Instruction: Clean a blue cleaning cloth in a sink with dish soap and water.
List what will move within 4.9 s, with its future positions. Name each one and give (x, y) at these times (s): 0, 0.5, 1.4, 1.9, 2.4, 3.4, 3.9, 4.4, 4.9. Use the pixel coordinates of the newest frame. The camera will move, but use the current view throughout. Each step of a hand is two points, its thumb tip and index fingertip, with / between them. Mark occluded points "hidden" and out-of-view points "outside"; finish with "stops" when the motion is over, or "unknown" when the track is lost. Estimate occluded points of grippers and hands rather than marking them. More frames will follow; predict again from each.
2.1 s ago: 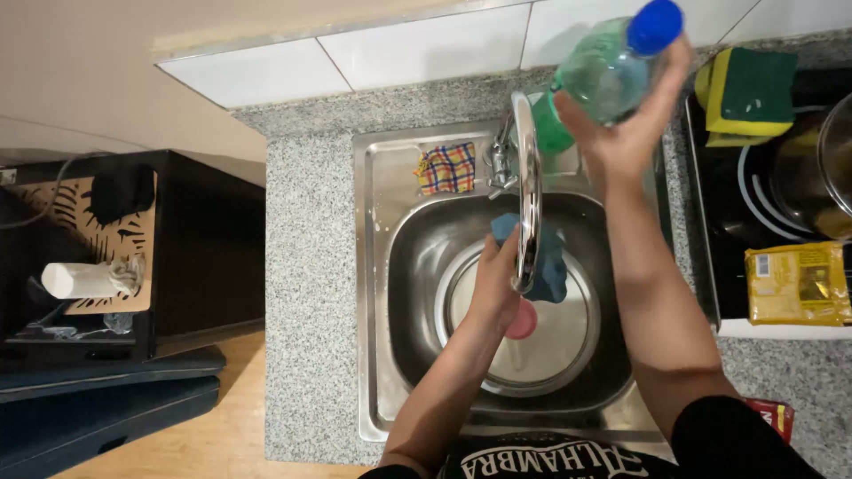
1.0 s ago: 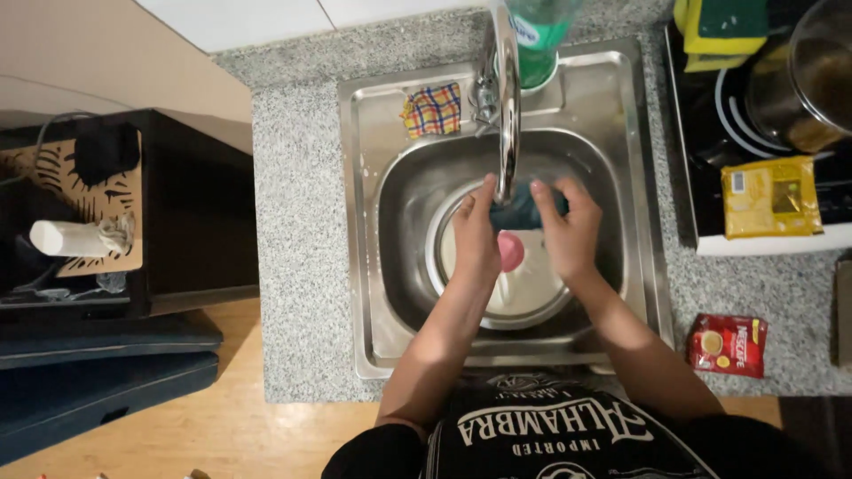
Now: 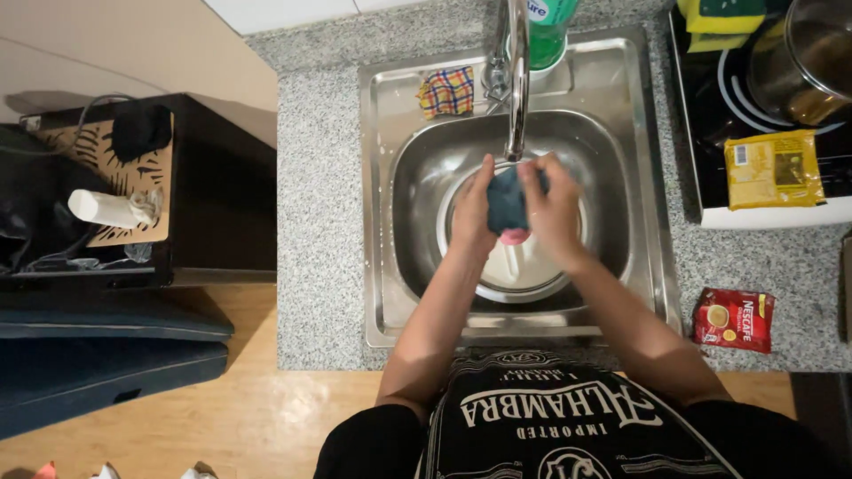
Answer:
blue cleaning cloth: (509, 201) (501, 215) (517, 223) (516, 214) (529, 190) (519, 214) (521, 212) (522, 206) (529, 195)
left hand: (494, 158)/(499, 173) (499, 167)/(512, 181) (503, 181)/(518, 192) (507, 168)/(517, 184) (499, 161)/(509, 167) (515, 177)/(517, 167) (525, 180)/(526, 182) (524, 166)/(532, 183) (514, 155)/(521, 166)
right hand: (524, 164)/(527, 176) (505, 169)/(508, 199) (496, 174)/(506, 213) (524, 159)/(539, 152) (569, 136)/(566, 158) (523, 178)/(534, 183) (501, 186)/(515, 209) (526, 150)/(530, 157) (548, 145)/(549, 160)

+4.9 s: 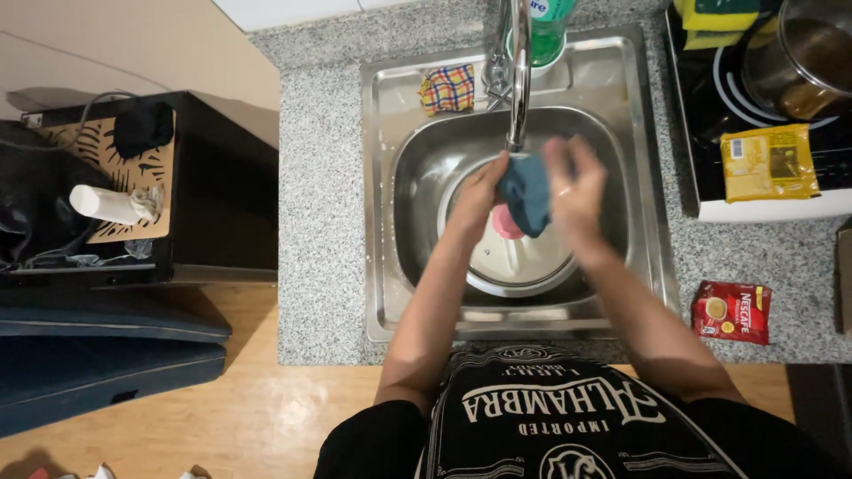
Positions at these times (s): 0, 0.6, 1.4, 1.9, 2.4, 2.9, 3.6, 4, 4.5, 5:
blue cleaning cloth: (526, 192) (517, 208) (517, 202) (519, 219) (529, 192) (513, 216) (510, 207) (514, 203) (516, 221) (539, 192)
left hand: (511, 153)/(518, 165) (518, 163)/(531, 184) (511, 155)/(522, 167) (514, 158)/(528, 177) (513, 157)/(525, 167) (507, 163)/(521, 184) (492, 151)/(509, 178) (506, 159)/(524, 176) (512, 169)/(525, 190) (550, 187)/(541, 199)
right hand: (544, 141)/(546, 156) (528, 155)/(530, 174) (528, 151)/(527, 173) (514, 165)/(516, 170) (535, 145)/(537, 156) (507, 166)/(513, 190) (500, 184)/(515, 171) (515, 178)/(529, 187) (508, 179)/(511, 203) (559, 141)/(572, 153)

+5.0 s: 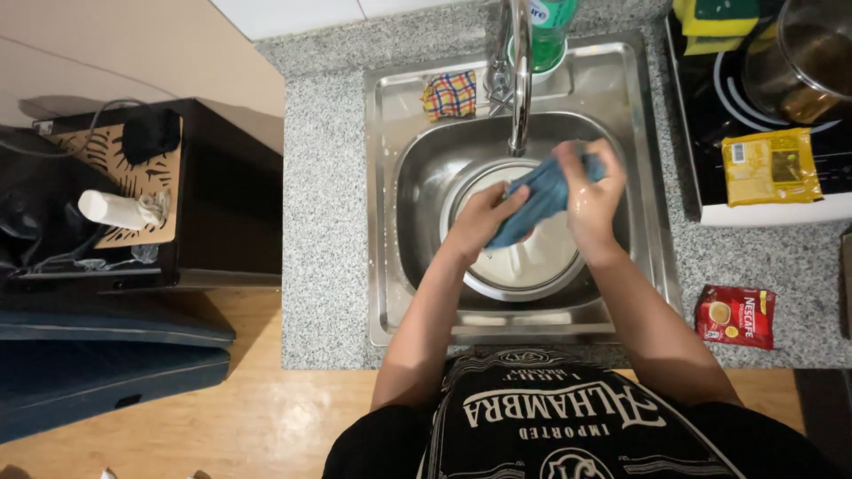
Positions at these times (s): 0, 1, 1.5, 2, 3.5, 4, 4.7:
blue cleaning cloth: (539, 196) (526, 208) (522, 210) (522, 213) (520, 213) (519, 217) (520, 221)
left hand: (550, 190)/(541, 203) (527, 171)/(532, 174) (515, 187)/(515, 178) (516, 178)/(527, 185) (516, 173)/(527, 189) (520, 168)/(528, 170) (512, 181)/(523, 191)
right hand: (558, 144)/(571, 156) (535, 161)/(531, 162) (490, 199)/(511, 220) (531, 164)/(535, 188) (523, 152)/(523, 160) (514, 174)/(529, 176) (520, 159)/(521, 165)

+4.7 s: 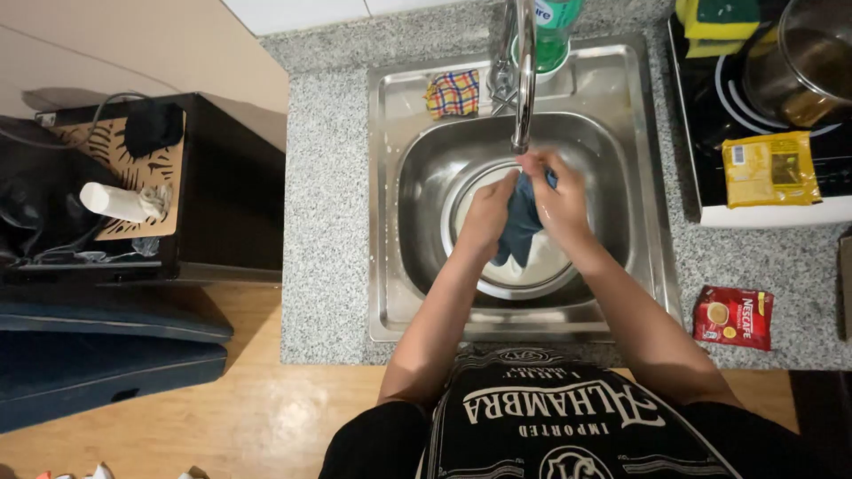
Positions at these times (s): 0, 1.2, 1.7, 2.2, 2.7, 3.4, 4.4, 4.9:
blue cleaning cloth: (522, 217) (523, 219) (540, 190) (520, 224) (517, 204) (511, 204) (520, 204) (533, 210)
left hand: (515, 176)/(524, 187) (519, 175)/(528, 195) (521, 177)/(520, 195) (515, 177)/(531, 195) (523, 156)/(526, 166) (510, 179)/(494, 180) (517, 169)/(515, 170) (534, 167)/(535, 168)
right hand: (523, 154)/(524, 160) (527, 161)/(533, 173) (567, 151)/(566, 155) (520, 165)/(522, 193) (534, 159)/(532, 162) (523, 173)/(534, 165) (535, 164)/(534, 168) (549, 160)/(545, 171)

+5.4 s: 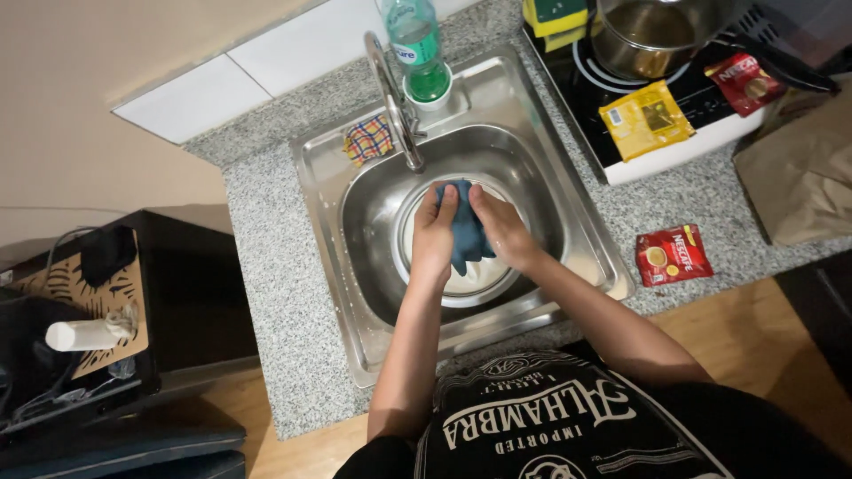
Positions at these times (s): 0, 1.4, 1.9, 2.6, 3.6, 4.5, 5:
blue cleaning cloth: (465, 224) (598, 217) (617, 235) (606, 251) (641, 237) (673, 230) (685, 245)
left hand: (451, 188)/(460, 185) (607, 185)/(590, 183) (648, 173)/(607, 202) (624, 205)/(608, 227) (639, 183)/(645, 205) (716, 203)/(697, 179) (736, 208)/(687, 230)
right hand: (475, 184)/(458, 214) (582, 236)/(608, 207) (659, 208)/(648, 206) (635, 212)/(629, 238) (699, 218)/(688, 210) (722, 196)/(696, 199) (692, 215)/(689, 229)

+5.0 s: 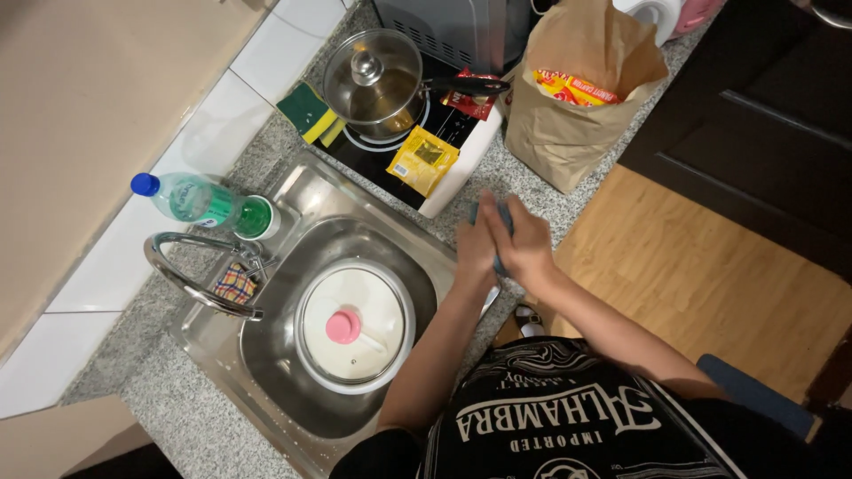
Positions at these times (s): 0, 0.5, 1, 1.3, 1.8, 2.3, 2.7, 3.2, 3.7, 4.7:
blue cleaning cloth: (497, 233) (501, 232) (501, 220) (504, 215) (502, 216) (503, 215) (509, 224) (484, 214) (483, 203) (487, 222)
left hand: (493, 193)/(495, 220) (512, 186)/(507, 214) (466, 195)/(459, 183) (449, 189)/(445, 185) (529, 223)/(499, 201) (477, 191)/(476, 191) (453, 202)/(450, 203) (395, 199)/(392, 206) (407, 199)/(414, 183) (440, 218)/(384, 178)
right hand: (482, 211)/(496, 219) (523, 185)/(528, 202) (557, 168)/(550, 174) (567, 164)/(556, 180) (523, 208)/(522, 202) (539, 181)/(532, 189) (566, 171)/(556, 182) (571, 163)/(563, 159) (551, 204)/(558, 155) (568, 169)/(570, 218)

